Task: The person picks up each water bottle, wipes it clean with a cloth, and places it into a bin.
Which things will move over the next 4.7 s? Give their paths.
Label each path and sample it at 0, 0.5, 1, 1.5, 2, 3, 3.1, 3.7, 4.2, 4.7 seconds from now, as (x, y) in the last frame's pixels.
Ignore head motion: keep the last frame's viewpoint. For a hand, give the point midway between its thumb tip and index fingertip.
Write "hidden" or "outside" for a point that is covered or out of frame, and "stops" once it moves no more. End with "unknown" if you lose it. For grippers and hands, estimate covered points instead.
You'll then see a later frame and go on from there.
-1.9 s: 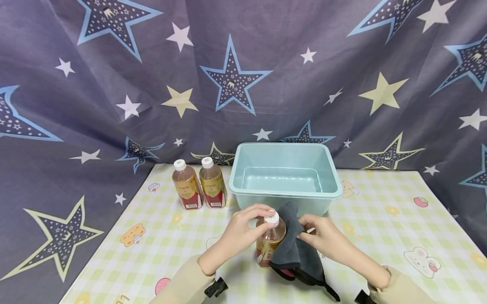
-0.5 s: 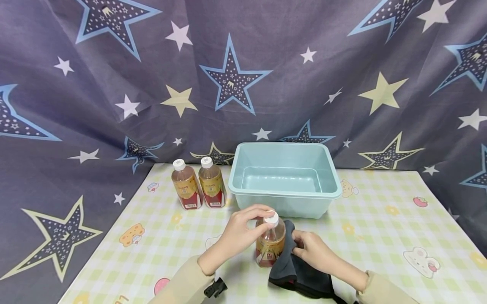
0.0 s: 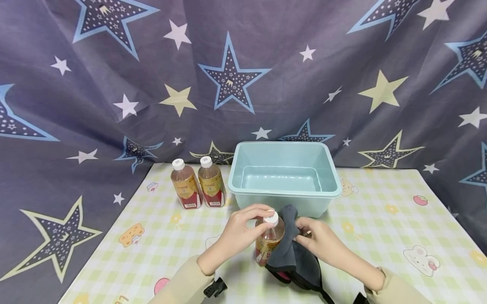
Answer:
tea bottle with white cap: (269, 242) (269, 242) (270, 242) (270, 242) (269, 242) (270, 242) (270, 242) (270, 242) (271, 229) (279, 189)
dark gray cloth: (293, 255) (294, 259) (297, 267) (297, 268) (293, 255) (298, 267) (298, 267) (303, 268) (309, 272) (310, 273)
left hand: (267, 220) (267, 219) (267, 219) (267, 220) (267, 220) (267, 220) (267, 220) (269, 220) (268, 202) (277, 153)
right hand: (288, 235) (289, 238) (286, 244) (288, 245) (289, 234) (286, 243) (286, 244) (293, 246) (299, 253) (301, 256)

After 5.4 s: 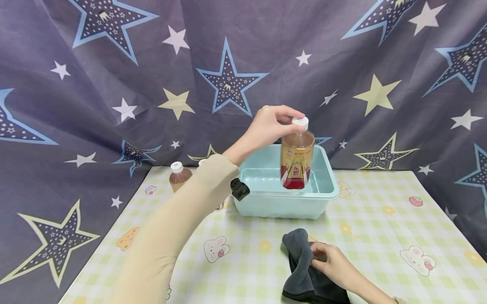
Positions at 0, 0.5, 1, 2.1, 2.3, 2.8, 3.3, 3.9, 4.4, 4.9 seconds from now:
tea bottle with white cap: (297, 157) (305, 165) (308, 174) (306, 182) stops
left hand: (297, 123) (306, 136) (309, 151) (306, 167) (306, 167) (304, 166) (282, 160) (245, 155) (218, 156) (204, 157)

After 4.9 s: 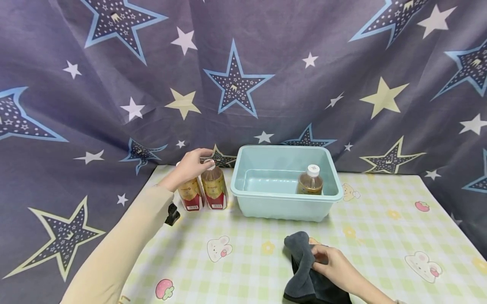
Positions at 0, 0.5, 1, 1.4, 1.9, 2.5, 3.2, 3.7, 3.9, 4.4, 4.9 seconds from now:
tea bottle with white cap: (214, 187) (214, 186) (214, 188) (215, 195) (229, 209) (253, 222) (272, 235) stops
dark gray cloth: (310, 277) (310, 276) (310, 277) (311, 275) (311, 276) (312, 276) (312, 274) (309, 262) (306, 254) (298, 242) (294, 248)
left hand: (209, 156) (206, 163) (205, 164) (207, 170) (222, 186) (249, 199) (270, 214) stops
right hand: (300, 261) (300, 261) (300, 260) (300, 259) (302, 258) (302, 258) (303, 256) (304, 244) (303, 236) (294, 225) (287, 228)

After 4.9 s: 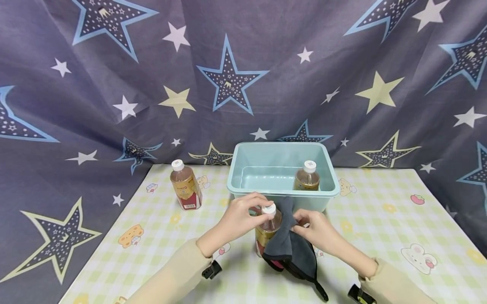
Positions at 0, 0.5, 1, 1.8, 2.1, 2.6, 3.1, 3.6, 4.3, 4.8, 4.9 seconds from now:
dark gray cloth: (291, 245) (291, 255) (294, 261) (289, 247) (289, 247) (291, 256) (293, 261) (291, 255) (290, 247) (292, 256) (293, 258)
right hand: (284, 225) (285, 234) (284, 240) (284, 228) (284, 226) (284, 235) (284, 241) (286, 235) (285, 227) (285, 237) (285, 238)

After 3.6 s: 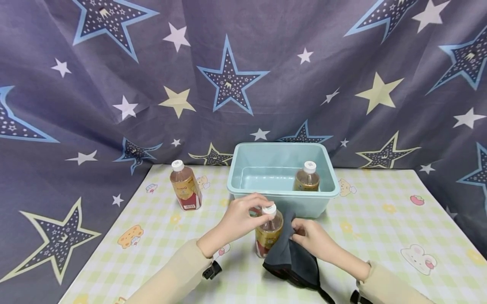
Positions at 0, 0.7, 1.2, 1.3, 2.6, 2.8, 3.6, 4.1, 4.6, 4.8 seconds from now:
dark gray cloth: (291, 256) (290, 247) (292, 257) (293, 258) (301, 262) (303, 262) (304, 263) (304, 264) (301, 258) (299, 252)
right hand: (286, 235) (285, 228) (286, 237) (286, 239) (295, 243) (299, 243) (300, 244) (299, 245) (297, 239) (295, 234)

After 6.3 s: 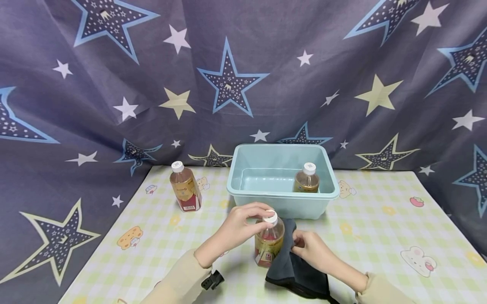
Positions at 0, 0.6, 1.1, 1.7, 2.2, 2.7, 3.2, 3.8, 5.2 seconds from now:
dark gray cloth: (295, 268) (295, 269) (291, 255) (293, 261) (296, 268) (296, 269) (291, 260) (292, 259) (303, 265)
right hand: (285, 247) (285, 247) (286, 236) (286, 239) (285, 247) (285, 248) (286, 238) (286, 238) (297, 245)

